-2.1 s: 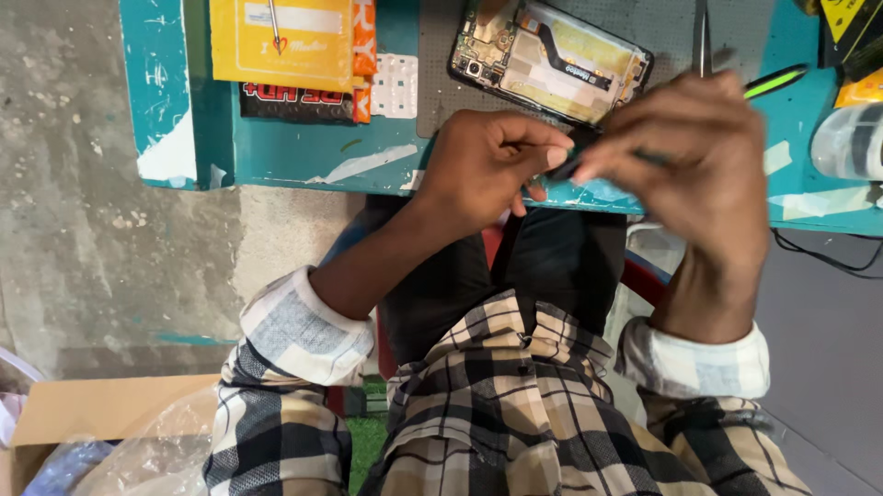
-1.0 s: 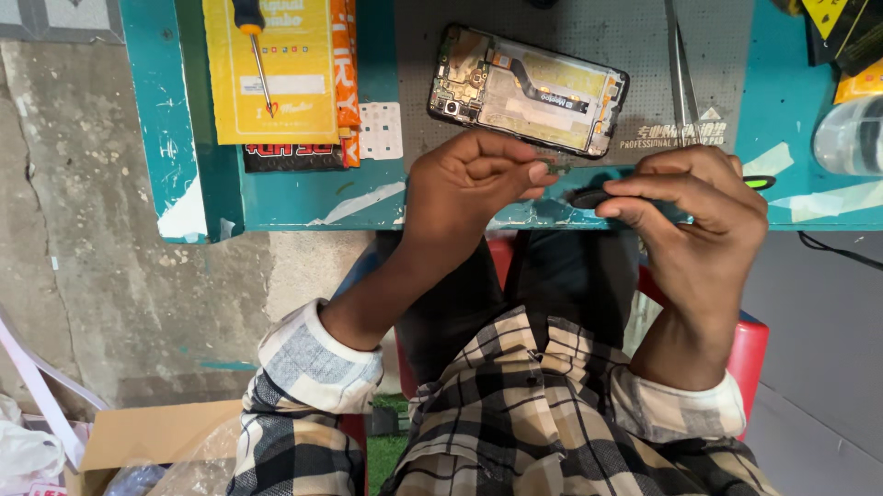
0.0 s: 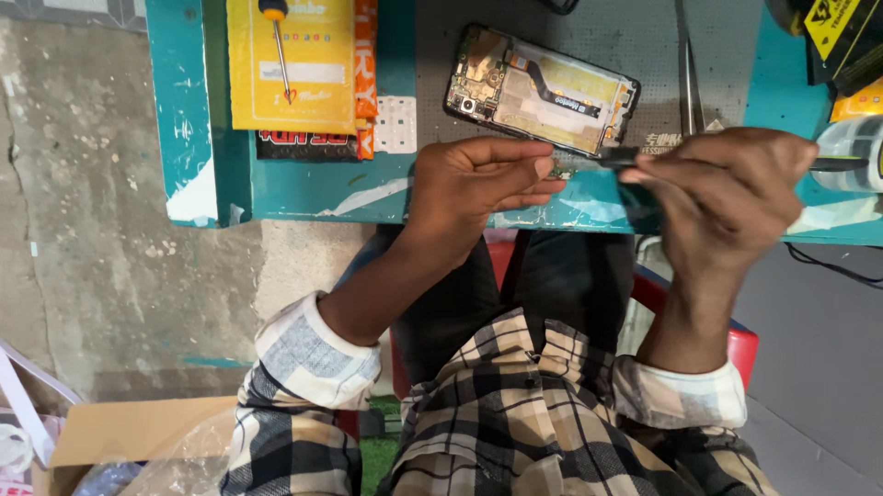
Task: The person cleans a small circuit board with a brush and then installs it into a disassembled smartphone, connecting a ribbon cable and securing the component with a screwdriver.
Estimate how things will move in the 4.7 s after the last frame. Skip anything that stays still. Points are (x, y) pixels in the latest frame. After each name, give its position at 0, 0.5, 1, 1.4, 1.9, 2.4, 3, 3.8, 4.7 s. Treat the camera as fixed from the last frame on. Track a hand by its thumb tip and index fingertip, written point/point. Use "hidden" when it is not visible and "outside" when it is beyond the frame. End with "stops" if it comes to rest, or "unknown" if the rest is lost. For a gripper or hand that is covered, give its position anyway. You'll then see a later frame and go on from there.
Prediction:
black and green toothbrush: (731, 163) (700, 182) (721, 158) (705, 178) (661, 203) (613, 232) (605, 237) (612, 240) (615, 235)
small green circuit board: (560, 172) (569, 171) (568, 170) (555, 154) (563, 174) (577, 188) (581, 191) (587, 188) (593, 189)
left hand: (534, 163)/(544, 150) (540, 163)/(552, 148) (537, 167)/(548, 151) (535, 153)/(549, 125) (542, 173)/(564, 170) (555, 187)/(574, 173) (560, 194)/(574, 179) (568, 198)/(580, 181) (573, 198)/(587, 181)
right hand: (626, 165)/(641, 154) (595, 206)/(609, 207) (609, 178)/(625, 166) (623, 179)/(656, 160) (611, 194)/(632, 183) (616, 192)/(622, 177) (600, 194)/(613, 181) (606, 192)/(616, 179) (612, 184)/(623, 173)

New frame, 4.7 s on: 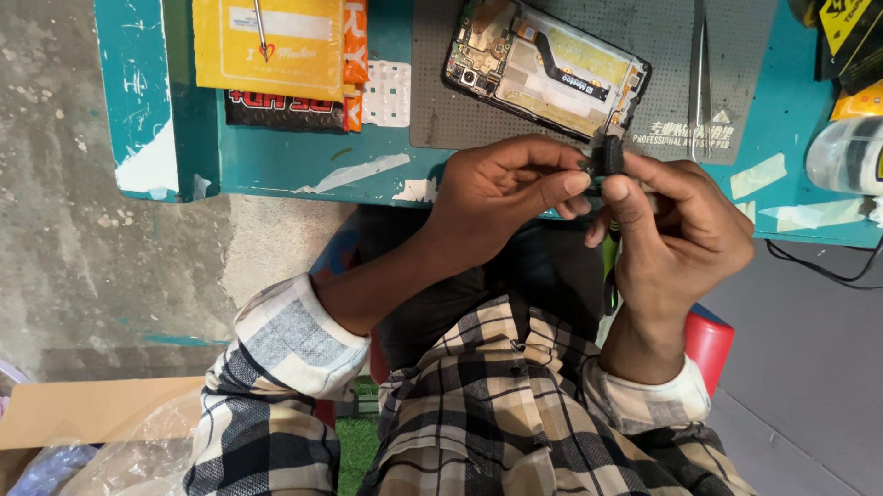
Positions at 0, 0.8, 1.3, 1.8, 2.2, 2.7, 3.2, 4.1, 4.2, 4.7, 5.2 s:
black and green toothbrush: (611, 226) (613, 229) (610, 231) (611, 227) (605, 235) (621, 210) (607, 240) (598, 246) (600, 243) (603, 240) (599, 234)
small green circuit board: (590, 178) (590, 185) (591, 178) (586, 175) (578, 171) (586, 182) (575, 174) (577, 182) (580, 181) (580, 178) (576, 166)
left hand: (569, 186)/(584, 168) (569, 188)/(584, 172) (572, 187)/(582, 173) (569, 183)/(578, 171) (565, 179)/(573, 167) (566, 183)/(575, 170) (557, 174)/(571, 161) (556, 180)/(573, 168) (559, 180)/(573, 170) (558, 179)/(575, 167) (555, 170)/(568, 161)
right hand: (612, 173)/(624, 162) (624, 177)/(623, 170) (613, 179)/(622, 167) (608, 177)/(612, 173) (600, 173)/(608, 167) (628, 147)/(629, 151) (608, 182)/(615, 180) (594, 194)/(609, 188) (597, 191)/(610, 185) (604, 185)/(613, 180) (593, 180)/(603, 179)

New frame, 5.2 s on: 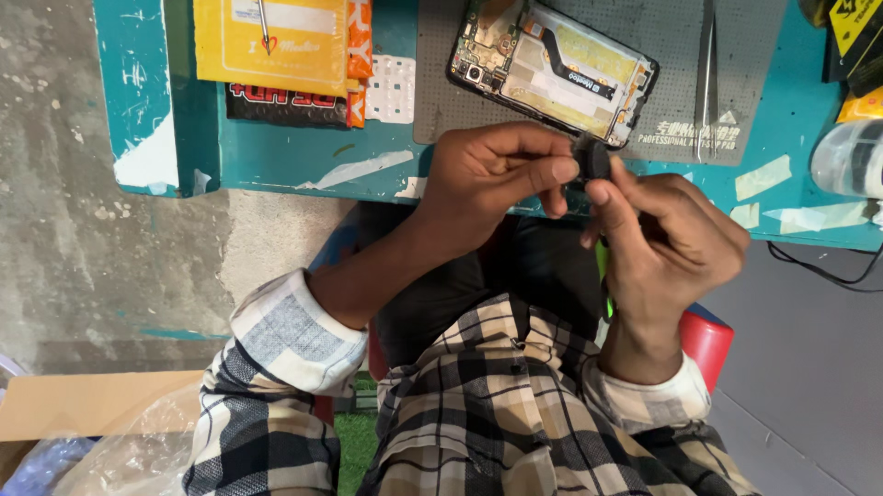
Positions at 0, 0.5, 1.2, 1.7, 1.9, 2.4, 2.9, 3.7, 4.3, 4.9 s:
black and green toothbrush: (602, 234) (597, 231) (607, 268) (621, 268) (615, 244) (593, 243) (607, 201) (606, 198) (674, 193) (673, 174)
small green circuit board: (579, 165) (573, 158) (559, 143) (572, 144) (562, 137) (558, 145) (556, 149) (542, 143) (572, 142) (571, 153)
left hand: (559, 169)/(571, 160) (558, 170)/(569, 161) (545, 145)/(557, 133) (556, 147)/(566, 133) (549, 151)/(557, 105) (545, 148)/(553, 119) (532, 160)/(538, 145) (532, 146)/(534, 135) (546, 147)/(557, 128) (543, 154)/(554, 142)
right hand: (597, 179)/(606, 179) (596, 185)/(607, 177) (588, 203)/(595, 201) (622, 207)/(627, 198) (614, 197)/(621, 189) (598, 195)/(608, 181) (576, 164)/(586, 166) (562, 172)/(579, 165) (630, 181)/(633, 156) (587, 168)/(600, 155)

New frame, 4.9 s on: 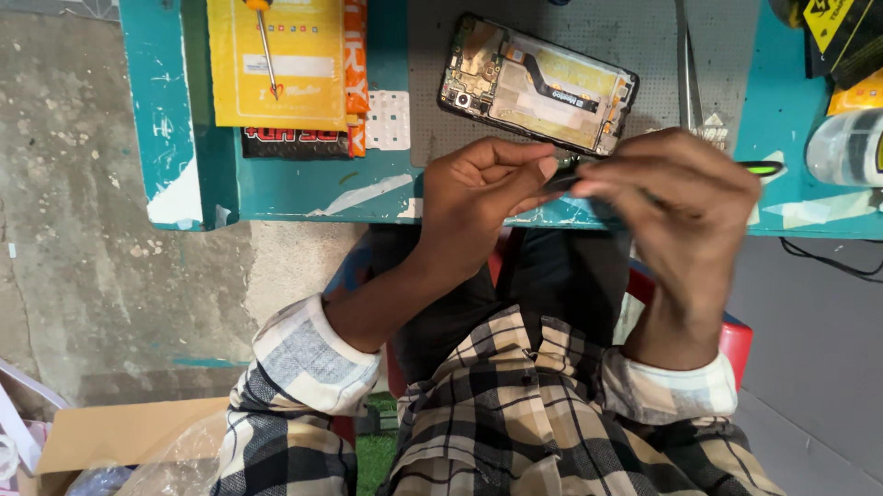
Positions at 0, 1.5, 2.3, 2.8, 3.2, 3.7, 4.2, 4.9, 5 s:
black and green toothbrush: (665, 176) (655, 168) (654, 232) (643, 214) (675, 203) (686, 169) (683, 150) (687, 148) (670, 154)
small green circuit board: (567, 164) (562, 166) (573, 182) (581, 169) (580, 162) (578, 167) (570, 176) stops
left hand: (539, 167)/(550, 155) (534, 168)/(541, 157) (555, 181)/(555, 152) (554, 178)/(570, 161) (558, 177)/(574, 148) (551, 185)/(571, 156) (548, 182)/(568, 165) (551, 176)/(569, 158) (548, 183)/(561, 164)
right hand: (582, 177)/(592, 164) (572, 191)/(585, 175) (586, 189)/(594, 170) (566, 198)/(583, 165) (599, 198)/(612, 159) (602, 179)/(608, 166) (590, 187)/(591, 183) (603, 176)/(604, 166) (586, 198)/(585, 183)

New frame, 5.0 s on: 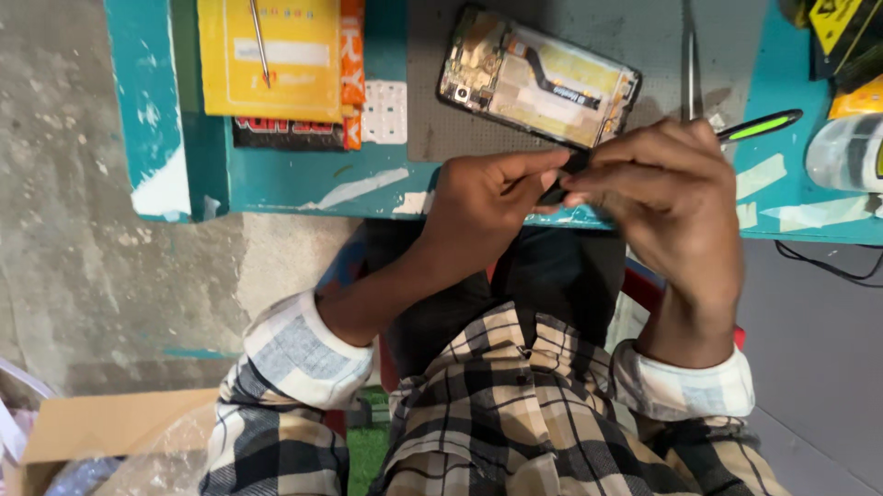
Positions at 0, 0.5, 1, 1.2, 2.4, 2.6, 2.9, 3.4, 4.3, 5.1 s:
black and green toothbrush: (671, 154) (633, 142) (632, 129) (616, 136) (641, 141) (692, 144) (697, 174) (719, 153) (687, 212) (675, 166)
small green circuit board: (566, 171) (536, 163) (523, 156) (520, 158) (530, 158) (540, 158) (547, 158) (563, 183) (564, 189) (552, 177)
left hand: (546, 180)/(560, 161) (527, 163)/(540, 148) (517, 152)/(527, 140) (516, 152)/(528, 140) (517, 160)/(529, 144) (519, 163)/(531, 149) (527, 171)/(538, 150) (541, 180)/(556, 166) (552, 203)/(567, 165) (549, 192)/(562, 149)
right hand: (584, 196)/(583, 182) (567, 186)/(567, 168) (561, 168)/(557, 157) (556, 177)/(551, 165) (566, 173)/(566, 161) (605, 171)/(610, 147) (620, 187)/(639, 160) (623, 169)/(620, 170) (623, 211)/(639, 189) (594, 184)/(594, 175)

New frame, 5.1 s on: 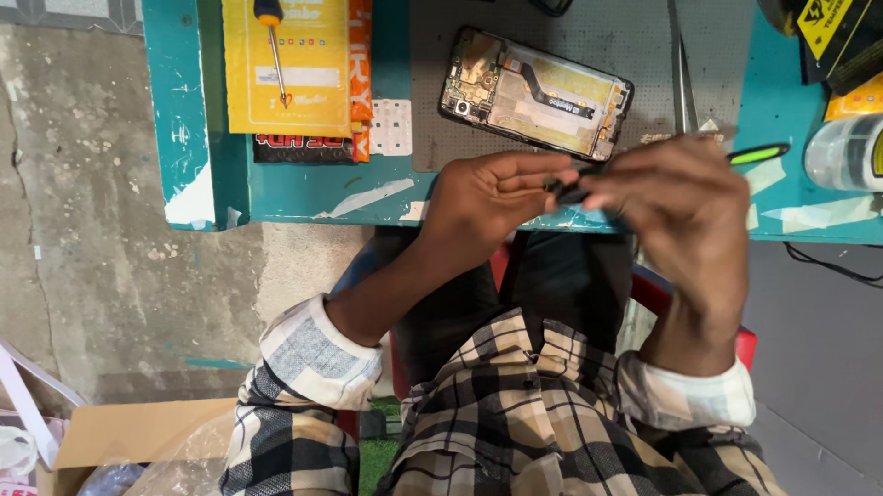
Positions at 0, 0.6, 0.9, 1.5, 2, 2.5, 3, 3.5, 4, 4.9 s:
black and green toothbrush: (673, 171) (685, 207) (694, 180) (666, 159) (673, 149) (670, 151) (692, 165) (656, 166) (696, 168) (682, 171)
left hand: (551, 199)/(564, 158) (543, 184)/(555, 157) (539, 183)/(554, 159) (542, 180)/(553, 157) (540, 183)/(552, 163) (539, 185)/(551, 165) (534, 179)/(546, 150) (540, 184)/(550, 152) (546, 186)/(561, 153) (546, 184)/(559, 159)
right hand: (595, 191)/(594, 182) (608, 201)/(615, 190) (605, 177)/(613, 169) (599, 198)/(585, 191) (585, 184)/(576, 194) (570, 196)/(574, 180) (612, 185)/(627, 163) (576, 197)/(581, 183) (602, 189)/(616, 173) (594, 213)/(593, 195)

